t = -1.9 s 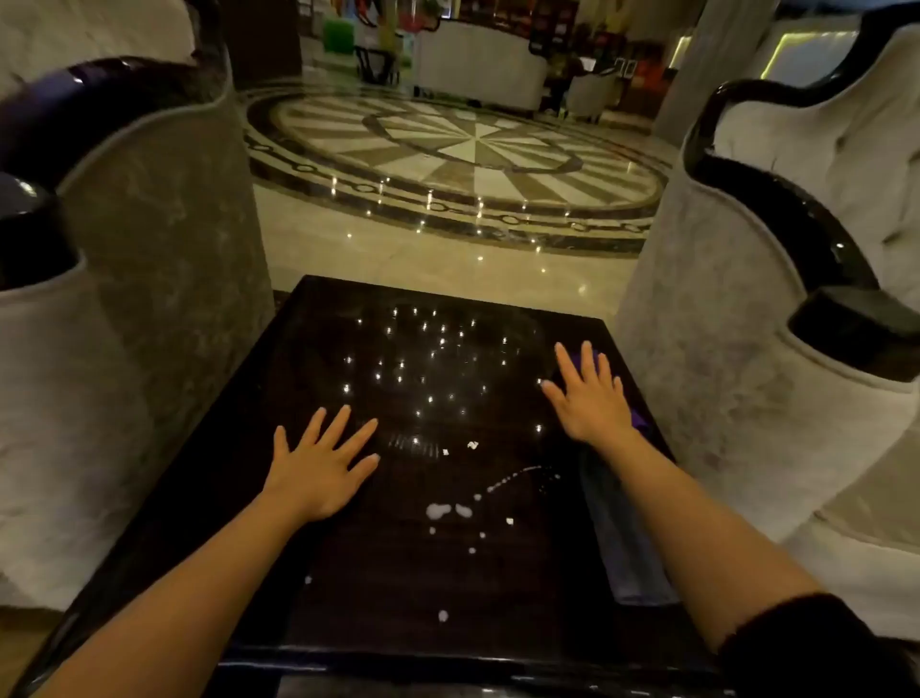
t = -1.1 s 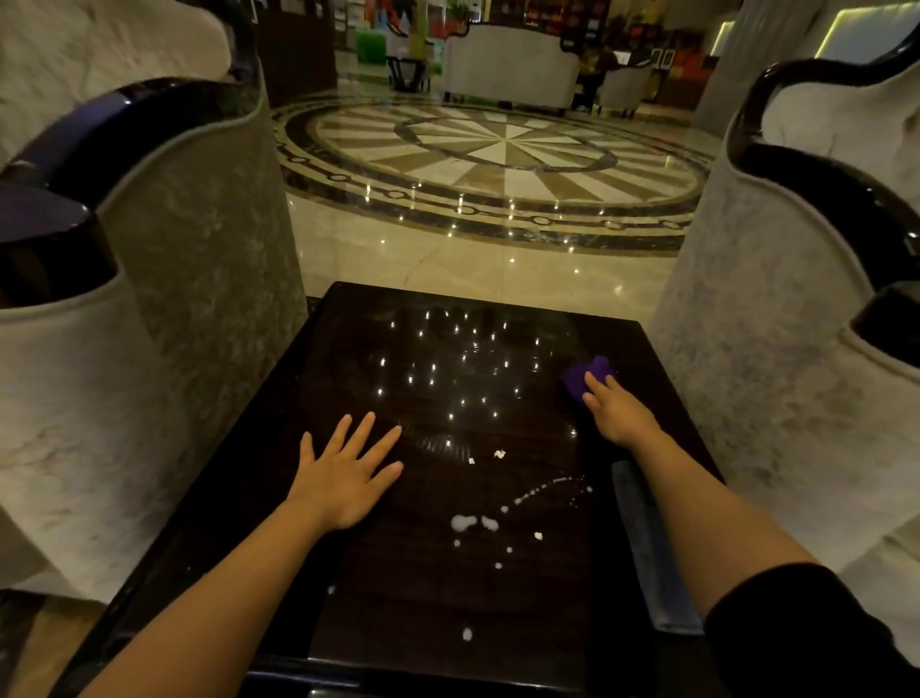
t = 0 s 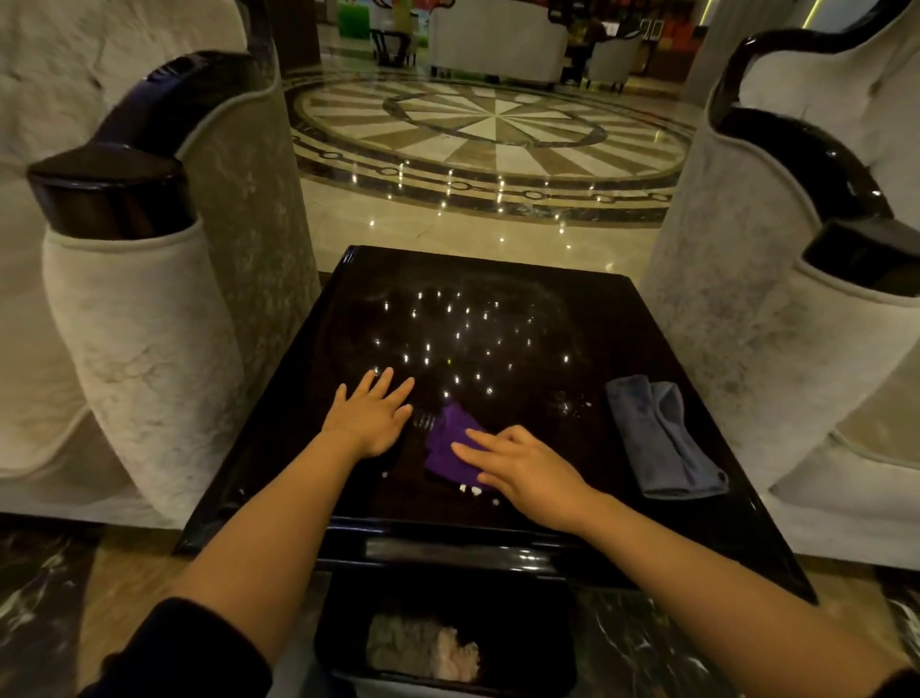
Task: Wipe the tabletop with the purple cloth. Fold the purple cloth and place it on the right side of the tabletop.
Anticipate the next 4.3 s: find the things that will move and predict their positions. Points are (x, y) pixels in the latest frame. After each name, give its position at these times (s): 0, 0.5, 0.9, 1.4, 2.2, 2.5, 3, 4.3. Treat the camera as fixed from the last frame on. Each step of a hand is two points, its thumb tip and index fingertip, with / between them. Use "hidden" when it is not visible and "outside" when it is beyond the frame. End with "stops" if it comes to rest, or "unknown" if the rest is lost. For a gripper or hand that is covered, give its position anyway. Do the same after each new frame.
purple cloth: (457, 445) (452, 552) (545, 385) (582, 386) (421, 428) (369, 485) (425, 581) (485, 564)
left hand: (407, 404)/(407, 374) (407, 404)/(407, 375) (406, 401)/(406, 372) (318, 408)/(319, 373) (302, 436)/(301, 403) (300, 437)/(299, 403) (303, 435)/(302, 402) (447, 515)/(459, 481)
right hand: (474, 467)/(449, 434) (491, 598)/(449, 559) (554, 390)/(551, 351) (581, 370)/(589, 354) (423, 437)/(412, 406) (386, 496)/(361, 461) (449, 591)/(410, 556) (523, 537)/(507, 501)

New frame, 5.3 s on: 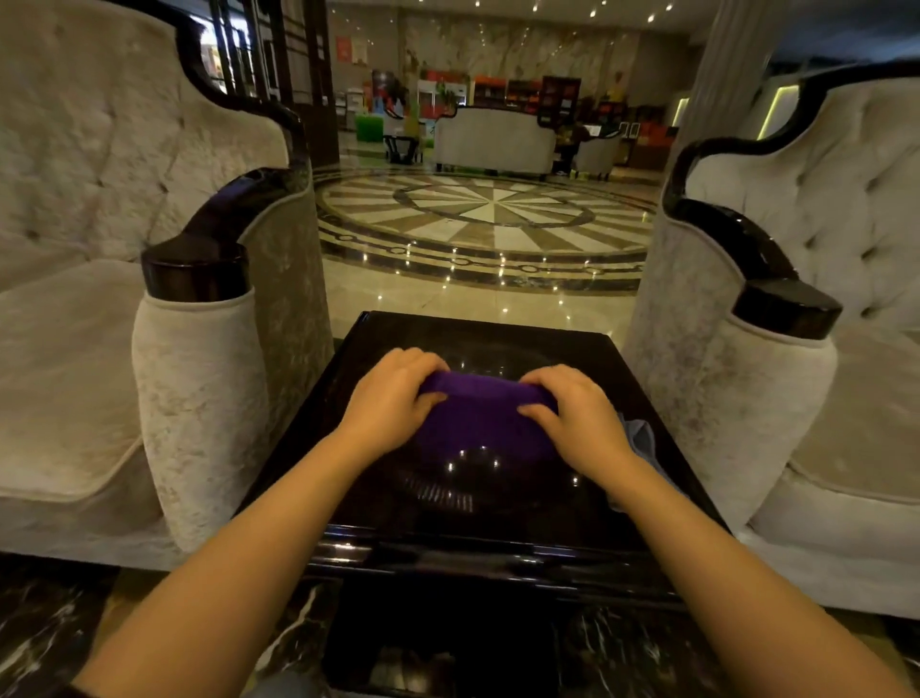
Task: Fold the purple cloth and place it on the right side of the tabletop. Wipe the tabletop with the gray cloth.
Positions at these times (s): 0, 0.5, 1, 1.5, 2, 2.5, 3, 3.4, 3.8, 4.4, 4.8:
purple cloth: (482, 414) (468, 487) (463, 483) (532, 416) (592, 372) (597, 380) stops
gray cloth: (641, 452) (641, 452) (641, 452) (641, 452) (641, 452) (641, 452) (624, 461) (594, 461) (484, 475) (455, 468) (554, 402)
left hand: (445, 386)/(450, 368) (431, 473)/(429, 461) (434, 458)/(430, 459) (437, 417)/(434, 392) (429, 423)/(425, 400) (423, 420)/(418, 396) (370, 458)/(369, 428) stops
right hand: (517, 400)/(516, 378) (501, 476)/(498, 455) (490, 511)/(470, 464) (539, 416)/(527, 395) (588, 386)/(603, 374) (598, 401)/(607, 377) (585, 450)/(619, 421) (561, 451)/(574, 423) (449, 487)/(448, 449) (452, 467)/(429, 442) (543, 395)/(544, 372)

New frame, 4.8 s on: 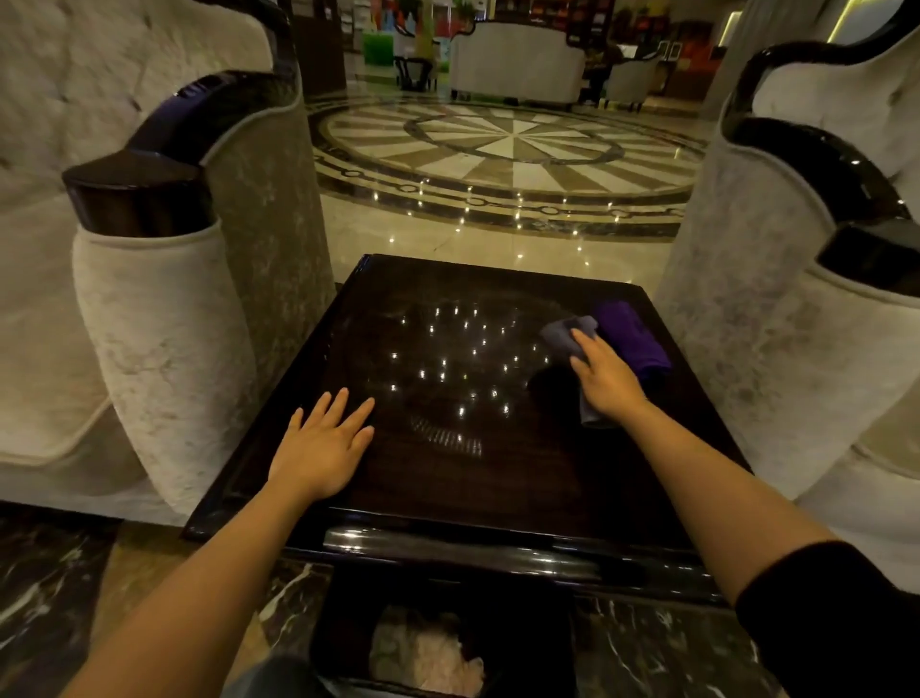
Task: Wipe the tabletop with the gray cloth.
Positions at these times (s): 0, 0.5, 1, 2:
gray cloth: (586, 366) (532, 365) (448, 448) (670, 446)
right hand: (571, 355)/(573, 327) (508, 353)/(511, 332) (428, 468)/(405, 431) (622, 432)/(647, 403)

